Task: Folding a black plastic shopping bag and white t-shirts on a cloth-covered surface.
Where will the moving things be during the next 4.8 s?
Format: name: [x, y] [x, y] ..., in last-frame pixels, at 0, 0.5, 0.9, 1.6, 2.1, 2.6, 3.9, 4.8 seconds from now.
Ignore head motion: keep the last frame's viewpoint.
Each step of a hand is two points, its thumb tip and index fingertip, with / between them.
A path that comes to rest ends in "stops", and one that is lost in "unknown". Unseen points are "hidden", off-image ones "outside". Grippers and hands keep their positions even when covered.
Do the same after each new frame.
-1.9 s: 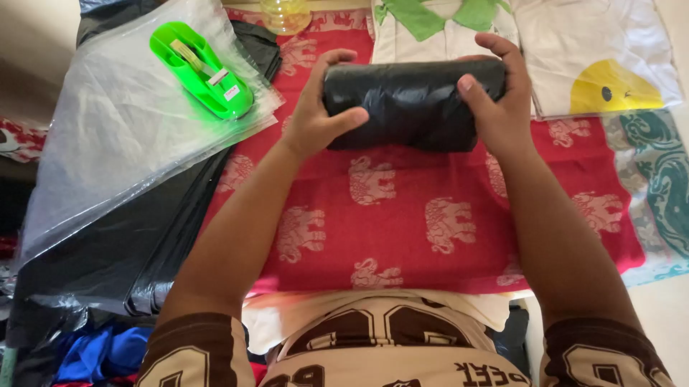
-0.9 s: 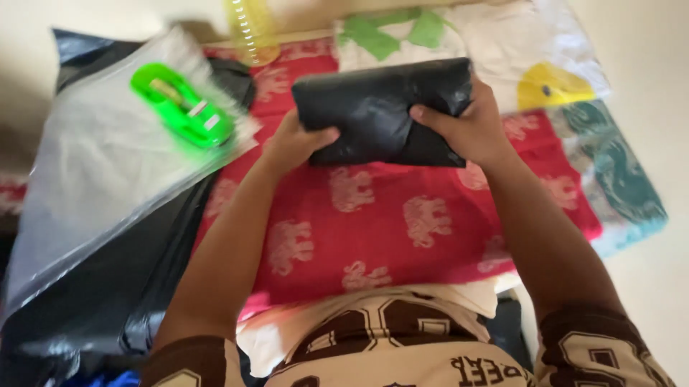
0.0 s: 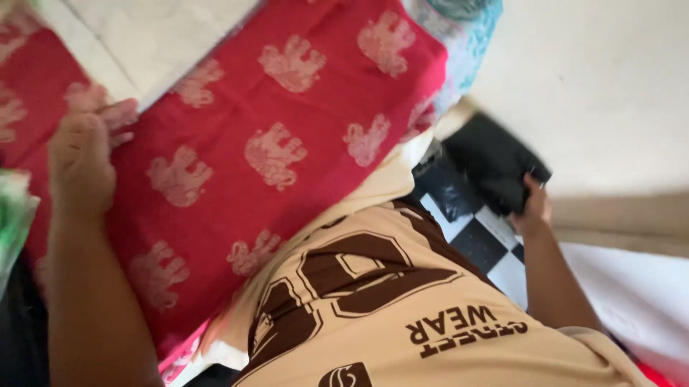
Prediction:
black plastic-wrapped parcel: [495, 161] [455, 216] [455, 216] hidden hidden hidden hidden hidden
left hand: [92, 119]/[103, 94] [161, 122]/[158, 103] [161, 144]/[148, 116] [145, 165]/[130, 135] [142, 163]/[130, 132] [129, 155]/[129, 146] [130, 131]/[130, 114] [132, 134]/[139, 130]
right hand: [530, 178]/[526, 177] [489, 199]/[509, 198] [456, 106]/[461, 114] [186, 144]/[165, 115] [186, 128]/[172, 88] [194, 119]/[194, 114] [174, 107]/[172, 106] [185, 123]/[186, 123]

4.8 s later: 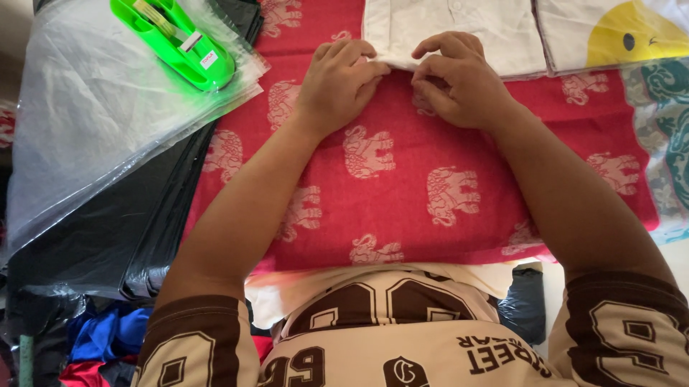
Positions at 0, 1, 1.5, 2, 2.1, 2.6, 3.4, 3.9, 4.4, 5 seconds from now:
left hand: [379, 69]/[383, 69] [373, 89]/[374, 84] [375, 101]/[381, 90] [370, 101]/[377, 92] [371, 101]/[377, 87] [369, 102]/[376, 88] [344, 54]/[343, 43] [257, 50]/[246, 41] [300, 61]/[285, 29] [275, 66]/[257, 73]
right hand: [420, 86]/[419, 86] [432, 79]/[430, 61] [440, 66]/[439, 60] [430, 74]/[427, 49] stops

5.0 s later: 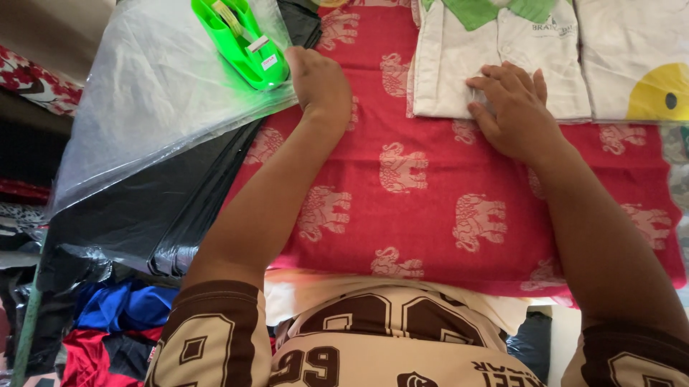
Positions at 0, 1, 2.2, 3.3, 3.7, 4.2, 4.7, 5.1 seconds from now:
green tape dispenser: [241, 38] [241, 38] [241, 38] [244, 33] [243, 31] [244, 25] [240, 26] [233, 24]
black plastic shopping bag: [145, 204] [145, 204] [145, 204] [145, 204] [145, 204] [131, 208] [129, 214] [127, 215]
stack of clear plastic bags: [167, 86] [169, 89] [165, 79] [158, 82] [159, 87] [159, 80] [153, 85] [147, 85]
left hand: [325, 73]/[307, 77] [312, 70]/[300, 68] [291, 82]/[296, 83] [305, 101]/[249, 61] [289, 71]/[267, 50] [295, 66]/[272, 49] [289, 65]/[274, 61] [282, 58]/[269, 51]
right hand: [475, 107]/[473, 82] [476, 108]/[473, 82] [388, 120]/[382, 110] [294, 66]/[298, 63] [291, 64]/[291, 52] [326, 26]/[325, 21] [321, 33]/[327, 22] [320, 31]/[325, 25]

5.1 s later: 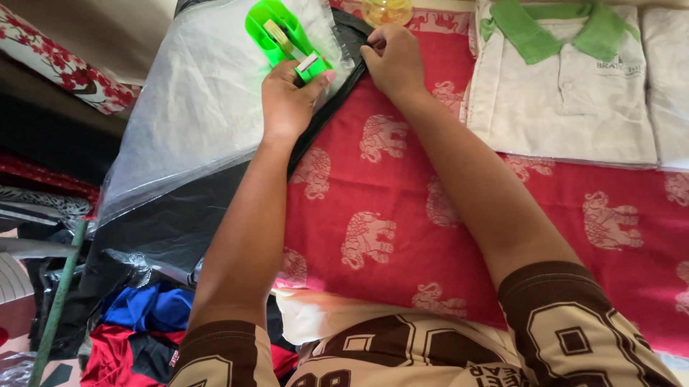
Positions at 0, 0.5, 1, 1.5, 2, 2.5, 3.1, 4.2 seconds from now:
green tape dispenser: [286, 43] [281, 44] [278, 44] [280, 44] [280, 43] [280, 43] [306, 46] [322, 69]
black plastic shopping bag: [172, 220] [173, 221] [172, 222] [168, 224] [170, 223] [168, 223] [174, 218] [288, 182]
stack of clear plastic bags: [202, 99] [200, 101] [198, 102] [197, 105] [199, 102] [199, 102] [210, 98] [216, 93]
left hand: [330, 77]/[317, 69] [326, 71]/[310, 66] [325, 68]/[308, 62] [328, 72]/[312, 65] [328, 69]/[311, 67] [328, 71]/[313, 64] [344, 93]/[334, 82] [374, 34]/[361, 46]
right hand: [367, 50]/[373, 44] [370, 42]/[374, 41] [369, 39]/[369, 39] [364, 47]/[368, 47] [370, 38]/[372, 30] [375, 32]/[374, 34] [356, 42]/[368, 65] [362, 61]/[352, 56]

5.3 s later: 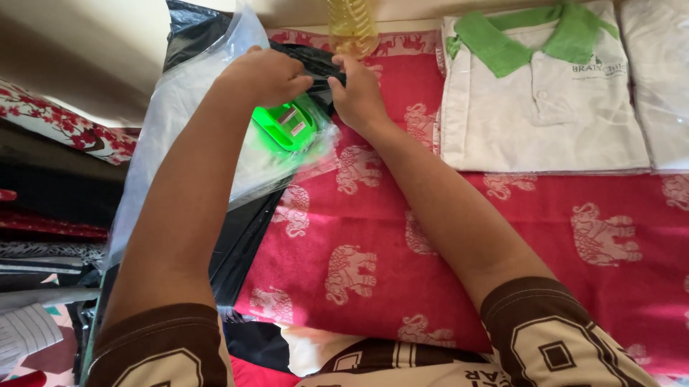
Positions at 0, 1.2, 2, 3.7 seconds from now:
green tape dispenser: [278, 113] [268, 116] [266, 116] [251, 103]
black plastic shopping bag: [307, 70] [309, 85] [357, 121] hidden
stack of clear plastic bags: [183, 118] [187, 122] [186, 122] [227, 140]
left hand: [305, 80]/[287, 88] [304, 88]/[276, 100] [301, 86]/[273, 102] [279, 69]/[249, 83]
right hand: [334, 82]/[335, 60] [350, 89]/[352, 78] [481, 123]/[485, 119] unknown

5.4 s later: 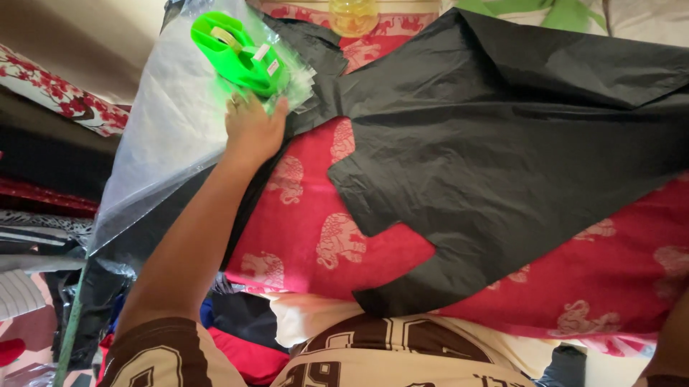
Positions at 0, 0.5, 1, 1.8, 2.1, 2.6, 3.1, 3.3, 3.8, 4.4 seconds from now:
black plastic shopping bag: hidden hidden [486, 152] [490, 183] [462, 191] [458, 167] [488, 160] [487, 160] [465, 165] [441, 141]
left hand: [288, 100]/[246, 93] [286, 132]/[272, 124] [358, 145]/[359, 112] [410, 270]/[399, 256] [422, 151]/[432, 109] [364, 60]/[370, 40] [333, 128]/[324, 134] [334, 159]/[326, 164] [318, 106]/[308, 118] [278, 94]/[268, 85]

